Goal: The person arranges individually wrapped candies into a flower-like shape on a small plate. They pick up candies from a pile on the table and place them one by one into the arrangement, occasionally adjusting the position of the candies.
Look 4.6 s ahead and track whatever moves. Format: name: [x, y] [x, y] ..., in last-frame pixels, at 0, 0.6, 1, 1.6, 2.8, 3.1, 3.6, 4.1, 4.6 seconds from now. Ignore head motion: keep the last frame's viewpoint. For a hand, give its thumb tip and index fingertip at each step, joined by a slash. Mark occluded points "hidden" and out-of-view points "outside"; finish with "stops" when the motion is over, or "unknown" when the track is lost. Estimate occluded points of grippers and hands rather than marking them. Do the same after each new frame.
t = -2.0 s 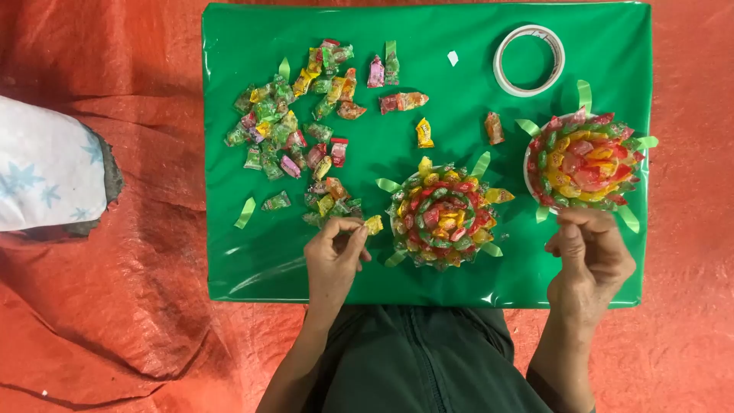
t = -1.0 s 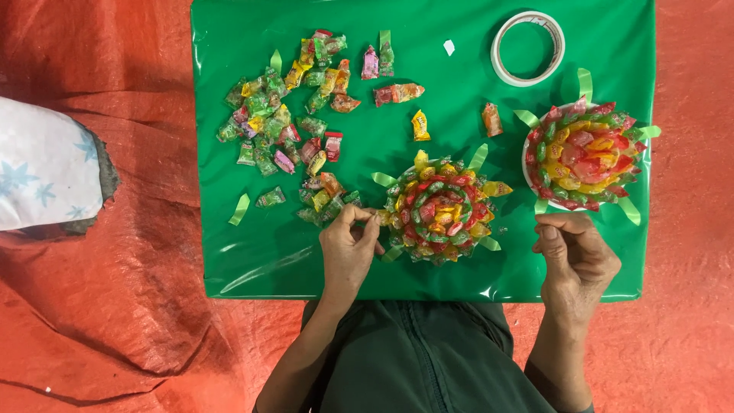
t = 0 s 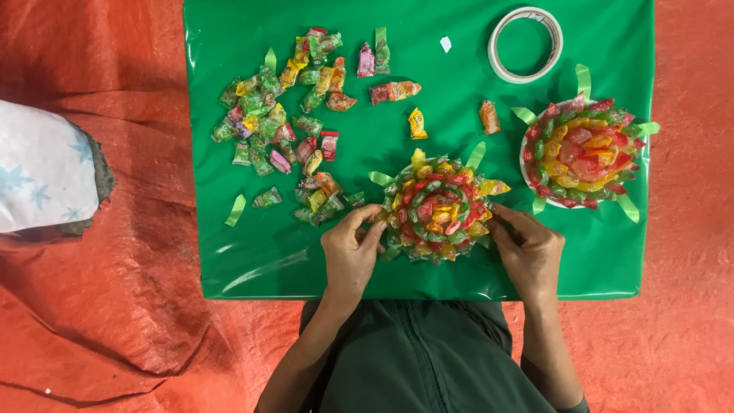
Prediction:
left hand: [378, 221]/[377, 205] [383, 219]/[381, 206] [376, 228]/[366, 193] [378, 224]/[379, 203] [377, 226]/[371, 209] [375, 225]/[369, 208] [383, 221]/[378, 203] [388, 218]/[382, 200] [373, 232]/[367, 208]
right hand: [495, 223]/[494, 211] [493, 224]/[494, 214] [495, 225]/[497, 211] [494, 222]/[494, 209] [394, 207]/[386, 222] [399, 208]/[390, 223] [401, 206]/[393, 223] [408, 204]/[391, 217] [442, 207]/[419, 214]

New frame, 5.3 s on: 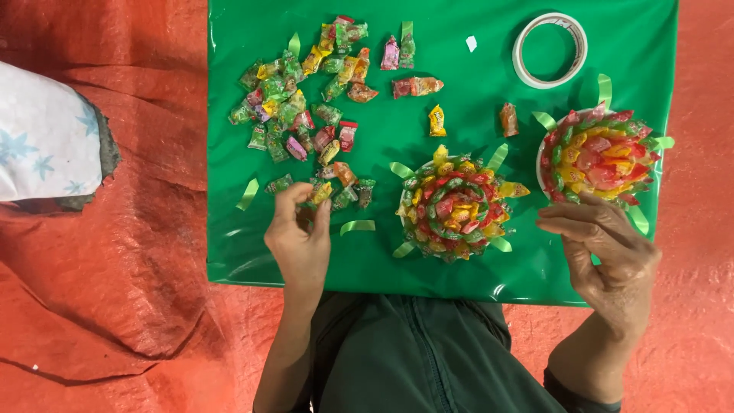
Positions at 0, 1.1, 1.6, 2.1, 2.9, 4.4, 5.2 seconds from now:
yellow wrapped candy: [321, 193] [562, 259] [550, 237] [532, 230] [532, 228] [520, 228] [511, 228]
left hand: [325, 199]/[311, 190] [499, 237]/[507, 196] [516, 231]/[518, 230] [501, 226]/[505, 232] [496, 221]/[504, 232] [489, 230]/[496, 233] [487, 228]/[504, 228]
right hand: [564, 227]/[543, 229] [582, 262]/[590, 260] [558, 239]/[570, 234] [539, 235]/[550, 229] [539, 234]/[550, 228] [524, 233]/[536, 229] [511, 232]/[522, 227]

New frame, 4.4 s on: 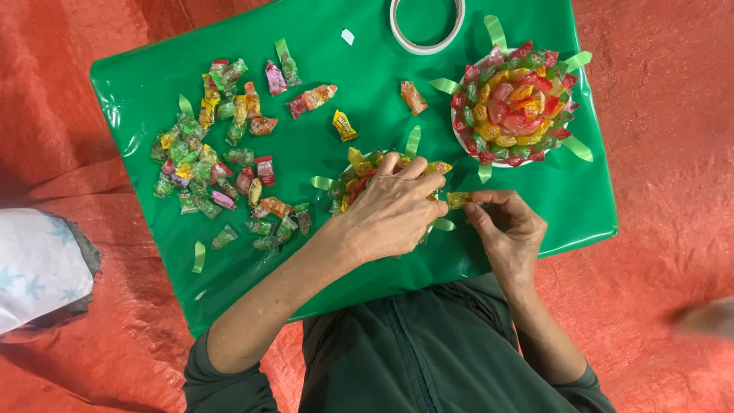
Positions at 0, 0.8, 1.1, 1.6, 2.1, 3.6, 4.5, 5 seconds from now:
yellow wrapped candy: [340, 215] [340, 215] [340, 215] [340, 215] [340, 215] [337, 218] [327, 208] [327, 208]
yellow wrapped candy: [458, 200] [447, 204] [443, 204] [438, 205] [442, 205] [433, 201] [429, 182] [431, 178]
candy flower on small plate with green inner ring: [384, 200] [384, 200] [384, 200] [384, 200] [384, 200] [382, 202] [373, 188] [376, 192]
left hand: [423, 215]/[433, 214] [423, 212]/[440, 207] [421, 212]/[437, 211] [382, 195]/[411, 190] [308, 240]/[315, 231] [333, 234]/[338, 227] [307, 230]/[315, 218] [352, 160]/[359, 147]
right hand: [462, 204]/[473, 196] [446, 209]/[454, 201] [444, 208]/[446, 202] [440, 210]/[445, 202] [445, 212]/[449, 200] [433, 202]/[435, 197] [436, 185]/[431, 174] [427, 145]/[420, 129]

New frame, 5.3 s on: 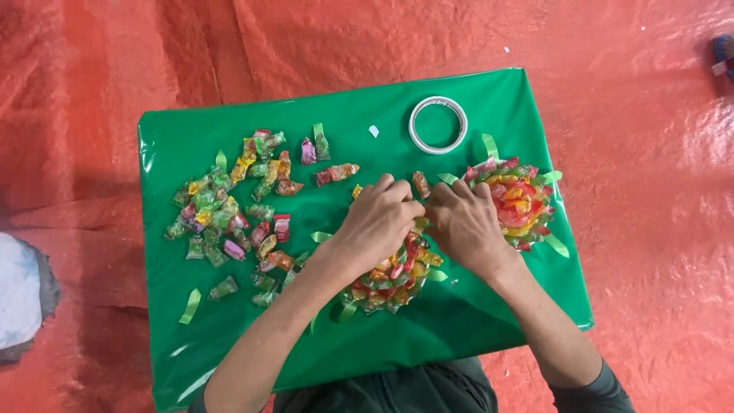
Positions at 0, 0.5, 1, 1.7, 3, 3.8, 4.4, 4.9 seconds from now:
left hand: [409, 220]/[416, 218] [403, 219]/[411, 222] [404, 220]/[407, 230] [402, 219]/[405, 226] [411, 213]/[424, 190] [388, 206]/[397, 201] [382, 213]/[394, 209] [381, 214]/[393, 211]
right hand: [430, 225]/[432, 215] [422, 238]/[436, 219] [426, 232]/[438, 219] [423, 233]/[434, 226] [417, 228]/[432, 224] [413, 227]/[422, 221] [416, 229]/[419, 219] [417, 227]/[415, 220]

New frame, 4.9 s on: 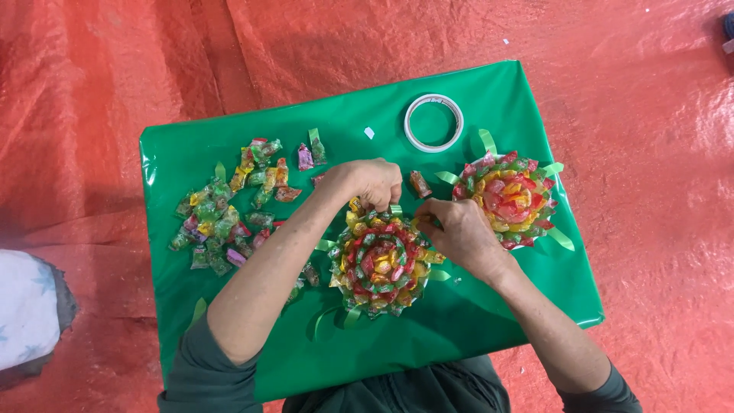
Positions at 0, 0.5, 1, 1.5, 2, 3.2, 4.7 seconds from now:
left hand: [380, 214]/[393, 209] [380, 205]/[393, 210] [379, 205]/[384, 212] [372, 200]/[374, 206] [371, 198]/[373, 200] [372, 200]/[377, 212] [184, 248]/[193, 226]
right hand: [415, 225]/[413, 218] [414, 225]/[414, 224] [419, 227]/[418, 223] [416, 224]/[413, 215] [412, 218]/[405, 213] [432, 216]/[423, 200] [478, 236]/[480, 222]

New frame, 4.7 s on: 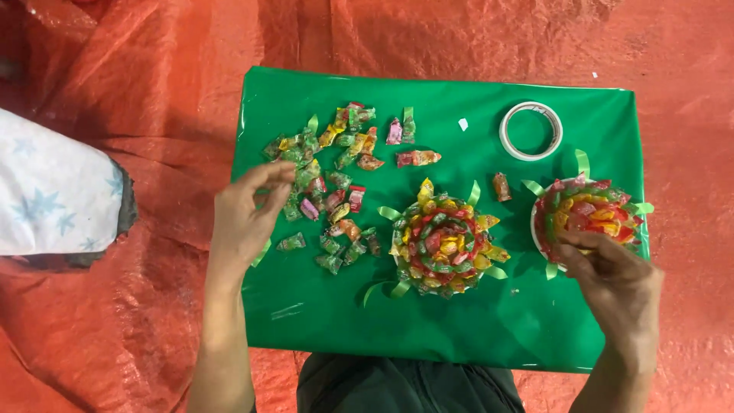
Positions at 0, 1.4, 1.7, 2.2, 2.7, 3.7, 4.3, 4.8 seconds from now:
yellow wrapped candy: [328, 135] [328, 135] [328, 135] [328, 135] [328, 135] hidden [363, 144] [424, 205]
left hand: [288, 183]/[295, 165] [310, 191]/[313, 174] [283, 164]/[281, 147] [313, 157]/[312, 140] [323, 152]/[324, 150] [353, 148]/[354, 135] [353, 146]/[354, 143] [412, 214]/[408, 215]
right hand: [561, 251]/[566, 239] [574, 285]/[574, 273] [568, 286]/[570, 273] [557, 291]/[558, 279] [533, 284]/[530, 270] [528, 287]/[527, 274] [530, 289]/[529, 276] [556, 297]/[559, 290]

